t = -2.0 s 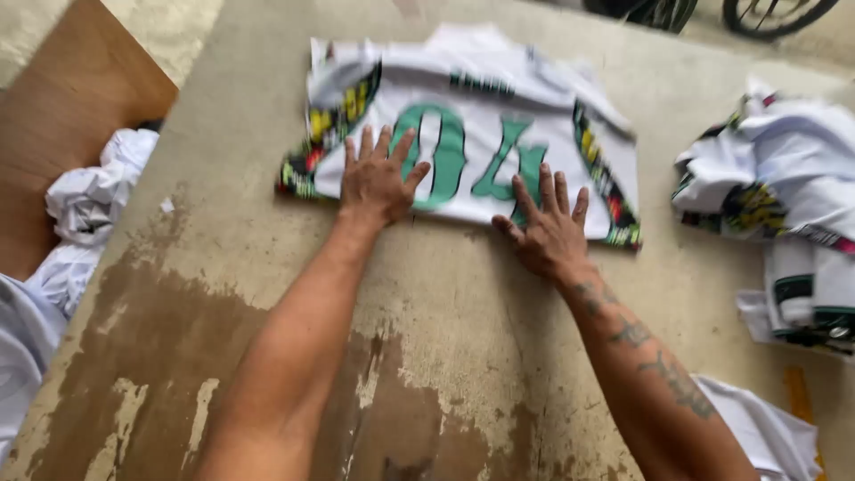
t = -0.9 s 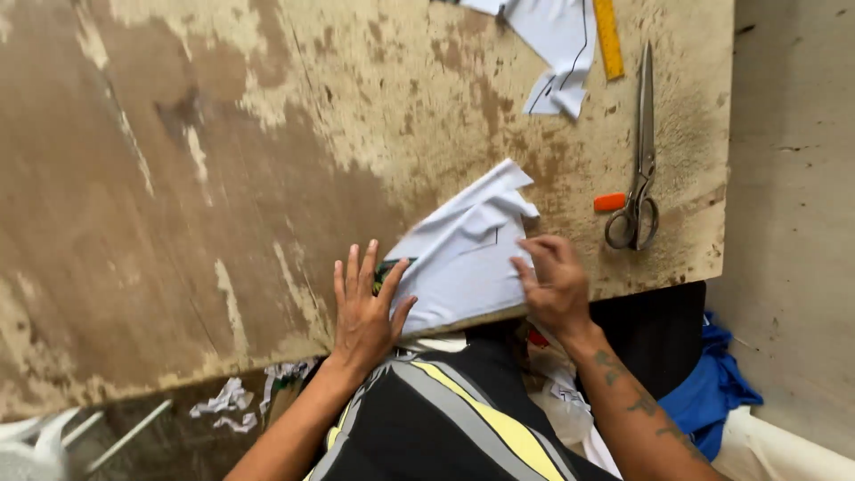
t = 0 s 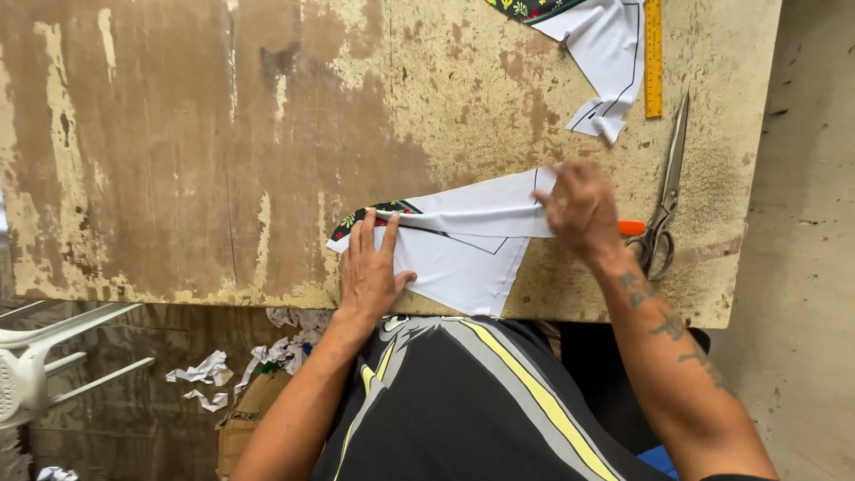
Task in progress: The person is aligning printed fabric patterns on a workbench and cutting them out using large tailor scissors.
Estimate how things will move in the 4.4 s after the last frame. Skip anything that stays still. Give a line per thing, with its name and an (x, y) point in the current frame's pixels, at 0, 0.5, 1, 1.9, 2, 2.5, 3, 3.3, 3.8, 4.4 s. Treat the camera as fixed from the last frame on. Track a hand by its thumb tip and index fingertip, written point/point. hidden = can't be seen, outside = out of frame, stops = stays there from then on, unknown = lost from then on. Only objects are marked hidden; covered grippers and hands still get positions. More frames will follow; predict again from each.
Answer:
white fabric panel with floral trim: (454, 240) (454, 234) (455, 234) (455, 234) (454, 235) (436, 222) (434, 226) (436, 230) (437, 229) (416, 204)
left hand: (410, 278)/(396, 218) (399, 236)/(388, 209) (387, 209)/(378, 209) (386, 210)/(374, 206) (391, 218)/(380, 212) (430, 258)/(425, 256) (446, 283)/(440, 286) (451, 286)/(443, 287) (386, 233)/(367, 206) (412, 218)/(406, 189)
right hand: (532, 194)/(545, 170) (538, 215)/(543, 211) (539, 196)/(546, 199) (541, 178)/(554, 185) (538, 180)/(556, 179) (509, 204)/(521, 186) (524, 183)/(545, 173) (527, 179)/(544, 171) (531, 178)/(550, 161) (569, 138)/(585, 123)

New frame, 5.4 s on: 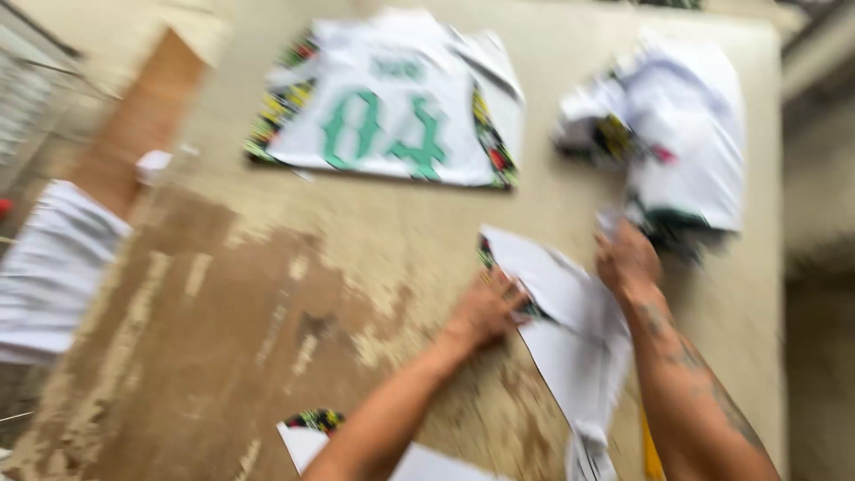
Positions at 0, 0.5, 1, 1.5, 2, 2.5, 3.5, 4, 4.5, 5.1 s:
white floral-trimmed fabric panel marked L: (568, 321) (549, 461) stops
small white triangular fabric template: hidden (649, 257) outside outside outside outside outside stops
left hand: (532, 326)/(530, 294) (435, 412)/(437, 376) outside/(490, 478) outside outside outside/(395, 467) (395, 459)/(396, 436) (390, 447)/(392, 426) (386, 439)/(383, 420) outside/(389, 449)
right hand: (601, 245)/(615, 229) (649, 255)/(642, 251) outside outside outside outside outside (469, 480)/(485, 472) (469, 478)/(489, 469) outside/(498, 473)

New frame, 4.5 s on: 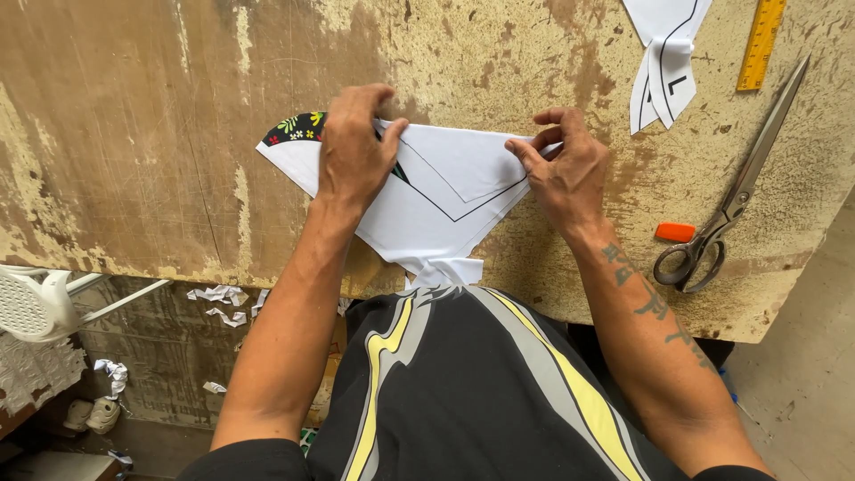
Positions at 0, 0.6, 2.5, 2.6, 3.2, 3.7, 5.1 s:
white fabric panel with floral trim: (412, 190) (412, 190) (412, 190) (412, 190) (412, 190) (376, 196) (362, 187)
small white triangular fabric template: (464, 158) (467, 158) (594, 220) (632, 180) (628, 193) stops
large metal tailor scissors: (732, 203) (732, 203) hidden (728, 250) (568, 307) (531, 285) (501, 251)
left hand: (399, 122)/(390, 96) (421, 167)/(406, 130) (494, 120)/(490, 85) (590, 221)/(596, 183) (431, 243)/(400, 206) (429, 246)/(398, 208) (429, 244)/(387, 202)
right hand: (513, 140)/(538, 123) (510, 151)/(547, 127) (658, 189)/(684, 136) (709, 314)/(733, 269) (581, 359)/(581, 298) (543, 338)/(548, 282) (514, 305)/(518, 252)

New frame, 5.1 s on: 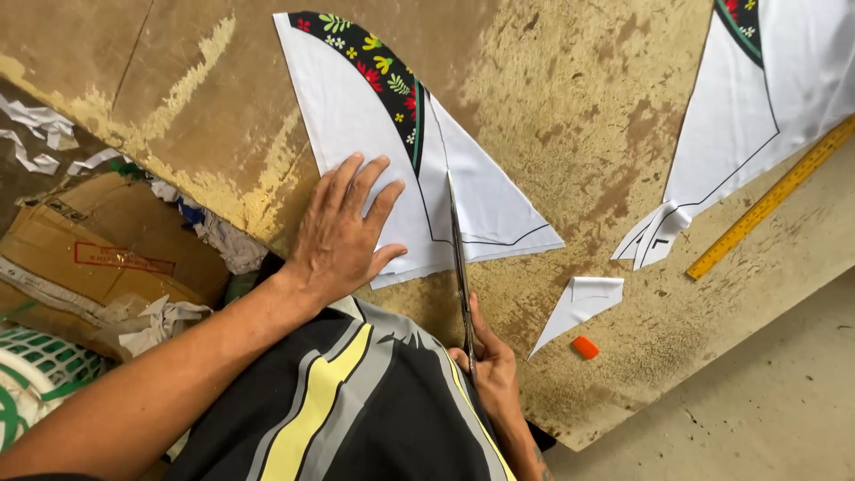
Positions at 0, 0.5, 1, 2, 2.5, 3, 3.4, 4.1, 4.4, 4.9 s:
white fabric panel with floral trim: (401, 160) (398, 155) (392, 149) (385, 152) (260, 146) (246, 140) stops
large metal tailor scissors: (464, 294) (471, 270) (477, 247) (474, 225) (473, 269) (456, 372) (422, 345) (418, 296) (415, 295) (430, 275)
white kite-shaped fabric cutout: hidden hidden hidden hidden (495, 205) (516, 178) (482, 186) (473, 178) stops
left hand: (403, 248)/(397, 185) (404, 251)/(398, 183) (404, 250)/(397, 181) (395, 248)/(396, 183) (365, 223)/(365, 190) (452, 284)/(495, 223) (425, 224)/(455, 199) (402, 213)/(441, 194) stops
right hand: (449, 351)/(471, 300) (459, 326)/(479, 273) (469, 303)/(485, 251) (466, 281)/(478, 231) (456, 342)/(485, 268) (414, 400)/(462, 376) (389, 392)/(424, 356) (375, 339)/(410, 308) (370, 334)/(410, 305) (385, 316)/(422, 286)

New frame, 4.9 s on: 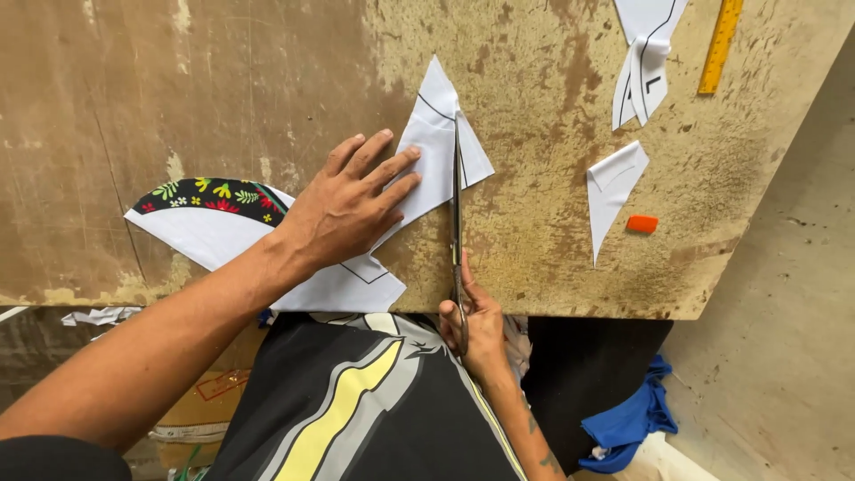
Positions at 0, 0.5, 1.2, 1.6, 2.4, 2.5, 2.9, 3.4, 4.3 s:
white floral-trimmed fabric panel marked L: (648, 40) (648, 40) (648, 40) (648, 40) (648, 40) (648, 40) (648, 40) outside outside
small white triangular fabric template: (613, 187) (613, 187) (613, 187) (613, 187) (613, 187) (613, 187) (613, 187) (631, 198) (419, 102)
large metal tailor scissors: (457, 247) (474, 262) (471, 245) (448, 235) (509, 205) (528, 210) (590, 34) stops
white kite-shaped fabric cutout: (434, 144) (385, 148) (386, 148) (377, 146) (389, 105) (421, 88) (452, 94) (465, 95) (465, 95)
white fabric scrap with black line: hidden (464, 160) (464, 160) (464, 160) (527, 153) (542, 140) stops
left hand: (400, 213)/(417, 179) (379, 186)/(389, 176) (393, 211)/(401, 173) (390, 209)/(396, 176) (436, 193)/(423, 126) (437, 162)/(435, 98) (464, 152)/(460, 109) outside (456, 99)/(442, 111)
right hand: (440, 304)/(458, 259) (522, 335)/(521, 277) (481, 310)/(494, 253) (443, 311)/(471, 258) (457, 269)/(514, 228) (473, 263)/(526, 223) (616, 208)/(652, 187) (659, 217)/(656, 220) (486, 124)/(486, 107)

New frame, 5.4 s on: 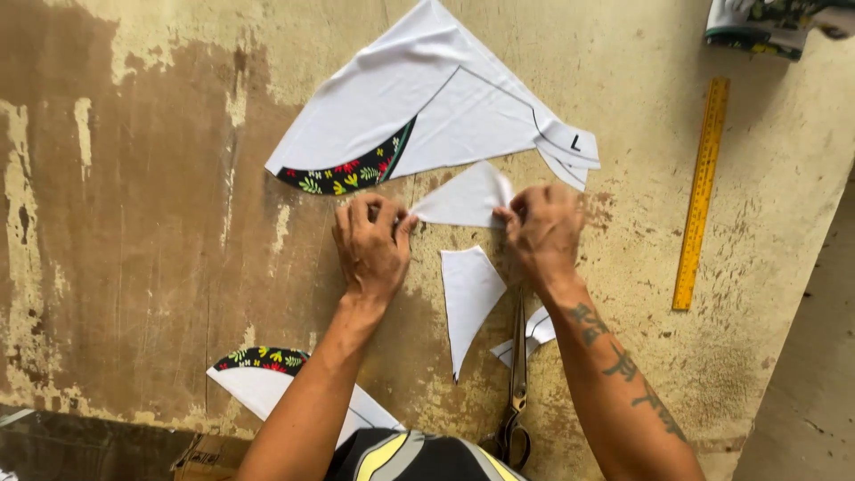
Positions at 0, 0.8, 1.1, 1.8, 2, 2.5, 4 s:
small white triangular fabric template: (468, 198) (460, 129) (460, 128) (463, 134) (465, 134) (465, 135) (438, 139)
left hand: (413, 214)/(399, 218) (416, 161)/(393, 149) (403, 160)/(388, 142) (368, 168)/(385, 149) (379, 185)/(404, 166) (373, 184)/(408, 159) (499, 188)/(489, 154)
right hand: (501, 210)/(522, 210) (488, 121)/(514, 94) (507, 125)/(529, 103) (503, 129)/(543, 104) (505, 132)/(545, 103) (506, 129)/(545, 102) (489, 445)/(524, 411)

